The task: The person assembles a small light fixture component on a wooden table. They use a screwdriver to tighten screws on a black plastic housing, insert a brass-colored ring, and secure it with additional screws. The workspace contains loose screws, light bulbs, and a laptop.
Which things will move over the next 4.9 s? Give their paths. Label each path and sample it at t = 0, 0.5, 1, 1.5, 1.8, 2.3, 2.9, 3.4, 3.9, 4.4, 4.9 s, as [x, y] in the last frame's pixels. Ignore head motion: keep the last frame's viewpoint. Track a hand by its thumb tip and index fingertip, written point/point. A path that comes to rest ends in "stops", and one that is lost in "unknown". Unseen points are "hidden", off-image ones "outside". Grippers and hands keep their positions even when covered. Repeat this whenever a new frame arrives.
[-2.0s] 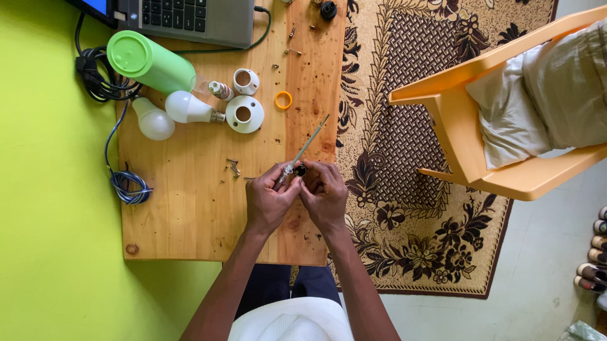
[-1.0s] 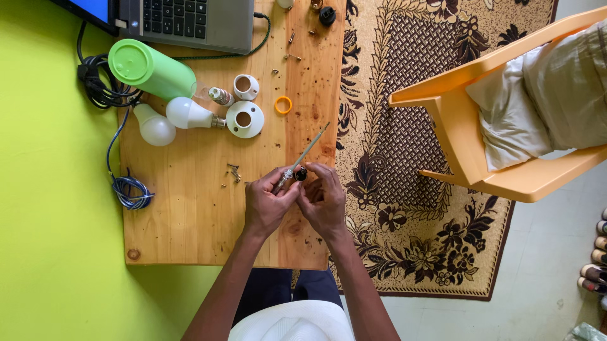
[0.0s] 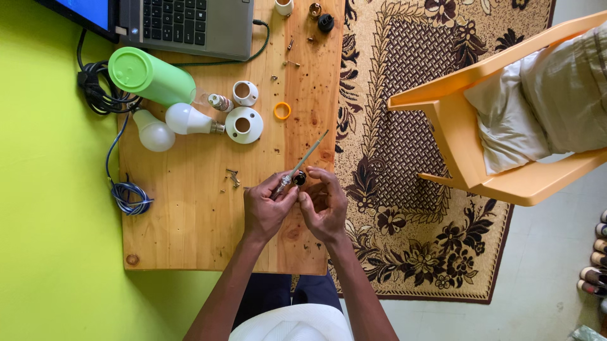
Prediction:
clear-handled tester screwdriver: [297, 168] [296, 170] [297, 170] [279, 176] [258, 220] [288, 208] [290, 209] [291, 209] [301, 200] [311, 194] hidden
left hand: [296, 188]/[295, 171] [296, 189]/[294, 172] [290, 189]/[294, 171] [282, 201]/[262, 162] [254, 237]/[250, 220] [288, 222]/[288, 205] [289, 223]/[293, 209] [291, 224]/[295, 210] [297, 216]/[300, 208] [307, 209]/[315, 192] [300, 209]/[300, 193]
right hand: [303, 193]/[312, 174] [299, 191]/[304, 171] [295, 190]/[303, 171] [296, 188]/[304, 172] [295, 187]/[302, 172] [296, 184]/[304, 167] stops

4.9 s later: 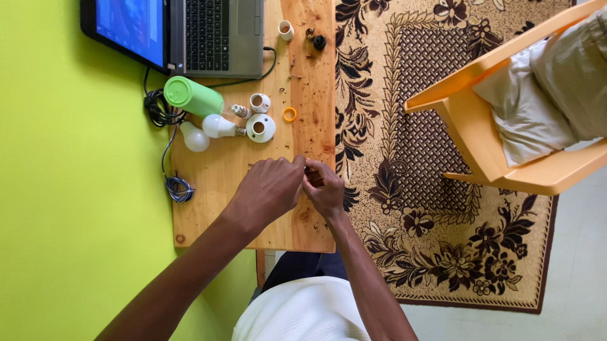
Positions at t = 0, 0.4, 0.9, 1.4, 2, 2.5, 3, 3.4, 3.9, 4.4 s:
left hand: [291, 182]/[291, 169] [291, 180]/[299, 169] [285, 187]/[289, 177] [285, 185]/[290, 177] [290, 190]/[291, 186] [290, 186]/[294, 180] [285, 192]/[287, 183] [291, 200]/[287, 189] [305, 186]/[305, 179] [310, 185]/[308, 185]

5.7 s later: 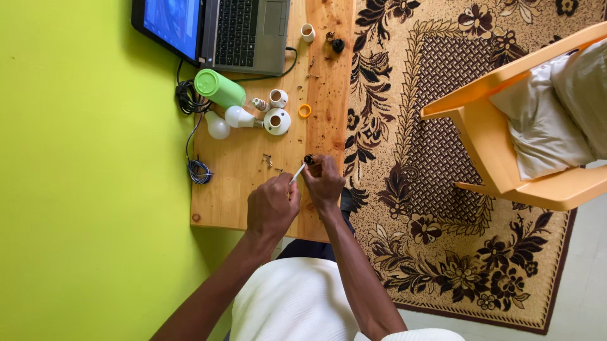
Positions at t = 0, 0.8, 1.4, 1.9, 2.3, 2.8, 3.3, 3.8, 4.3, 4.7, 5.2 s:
clear-handled tester screwdriver: [292, 181] [290, 177] [285, 151] [296, 146] [293, 145] [294, 147] [296, 149] [282, 149] [291, 152] [294, 152] [278, 151]
round black plastic housing: [309, 159] [308, 160] [304, 161] [304, 163] [305, 163] [303, 164] [303, 166] [303, 163] [293, 160] stops
small brass ring insert: hidden hidden hidden hidden hidden hidden hidden [304, 163] [293, 160] [290, 160] [300, 164]
left hand: [294, 184]/[290, 182] [290, 183]/[286, 178] [289, 168]/[293, 158] [300, 159]/[300, 158] [299, 157]/[299, 157] [304, 168]/[302, 157] [306, 170]/[303, 159] [299, 170]/[293, 158] [280, 156]/[293, 163] [279, 157]/[289, 164] [289, 165]/[289, 155]
right hand: [305, 164]/[316, 161] [304, 165]/[314, 160] [300, 166]/[310, 159] [300, 168]/[310, 159] [300, 168]/[310, 158] [300, 168]/[308, 159] [304, 167]/[311, 160] [299, 170]/[310, 160] [290, 168]/[298, 154] [288, 168]/[296, 155] [298, 173]/[304, 158]

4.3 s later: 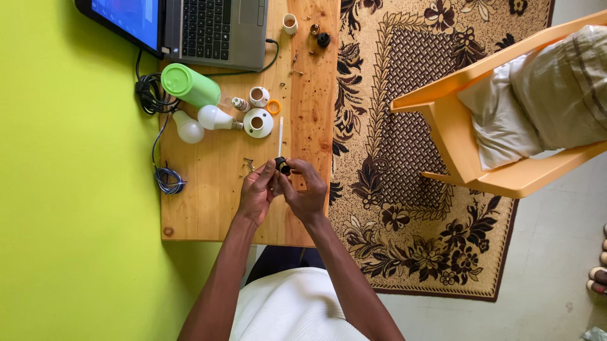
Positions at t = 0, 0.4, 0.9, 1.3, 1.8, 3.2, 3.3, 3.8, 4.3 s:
clear-handled tester screwdriver: [279, 155] [285, 156] [266, 154] [268, 153] [271, 151] [273, 154] [273, 156] [273, 157] [289, 153]
small brass ring insert: [283, 166] [280, 166] [287, 168] [283, 167] [276, 166] [300, 171] [304, 173] [306, 175] [301, 179]
left hand: [268, 161]/[281, 168] [267, 163]/[279, 170] [279, 171]/[277, 158] [280, 171]/[276, 156] [263, 167]/[273, 157] [272, 168]/[282, 159] [278, 171]/[283, 163] [286, 177]/[278, 161] [289, 174]/[289, 161]
right hand: [280, 175]/[289, 160] [279, 176]/[288, 162] [285, 176]/[288, 159] [283, 174]/[285, 158] [279, 177]/[283, 162] [298, 177]/[305, 166] [301, 176]/[309, 165] [303, 177]/[309, 164] [299, 185]/[301, 170]

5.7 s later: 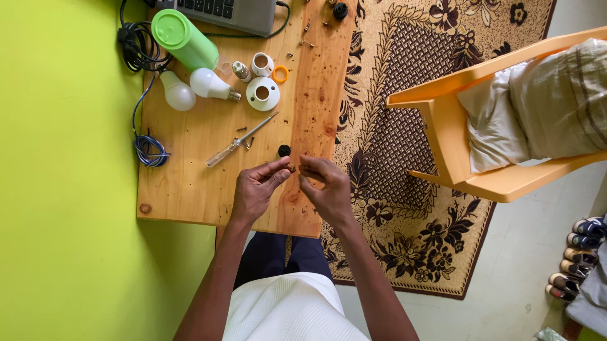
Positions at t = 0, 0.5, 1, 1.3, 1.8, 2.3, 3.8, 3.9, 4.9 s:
round black plastic housing: [285, 151] [285, 151] [285, 151] [285, 151] [285, 151] [285, 151] [296, 155] stops
small brass ring insert: [293, 169] [291, 166] [286, 166] [286, 167] [284, 166] [282, 167] [280, 161] [280, 161] [291, 144]
left hand: [287, 172]/[287, 157] [287, 172]/[282, 154] [287, 173]/[277, 159] [287, 176]/[280, 165] [284, 175]/[278, 163] [280, 180]/[277, 169] [278, 169]/[268, 157] [282, 168]/[272, 155] [299, 157]/[289, 148]
right hand: [301, 175]/[300, 159] [306, 169]/[312, 153] [295, 171]/[318, 145] [296, 174]/[314, 149] [296, 177]/[311, 150] [287, 179]/[305, 146] [295, 163]/[300, 142] [291, 164]/[295, 145] [296, 159]/[311, 136]

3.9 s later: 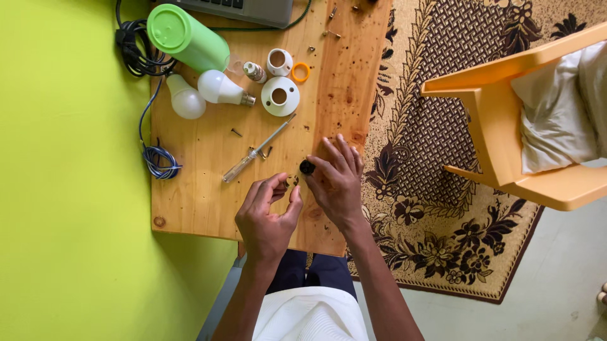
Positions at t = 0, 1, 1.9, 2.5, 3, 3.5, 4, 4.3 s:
small brass ring insert: [295, 181] [306, 161] stops
left hand: [296, 189]/[284, 175] [315, 173]/[303, 164] [312, 173]/[300, 163] [312, 174]/[300, 164] [307, 174]/[297, 163] [299, 169]/[296, 155] [311, 176]/[301, 163] [308, 175]/[299, 163]
right hand: [306, 178]/[311, 157] [312, 171]/[329, 148] [309, 171]/[319, 157] [304, 174]/[313, 161] stops

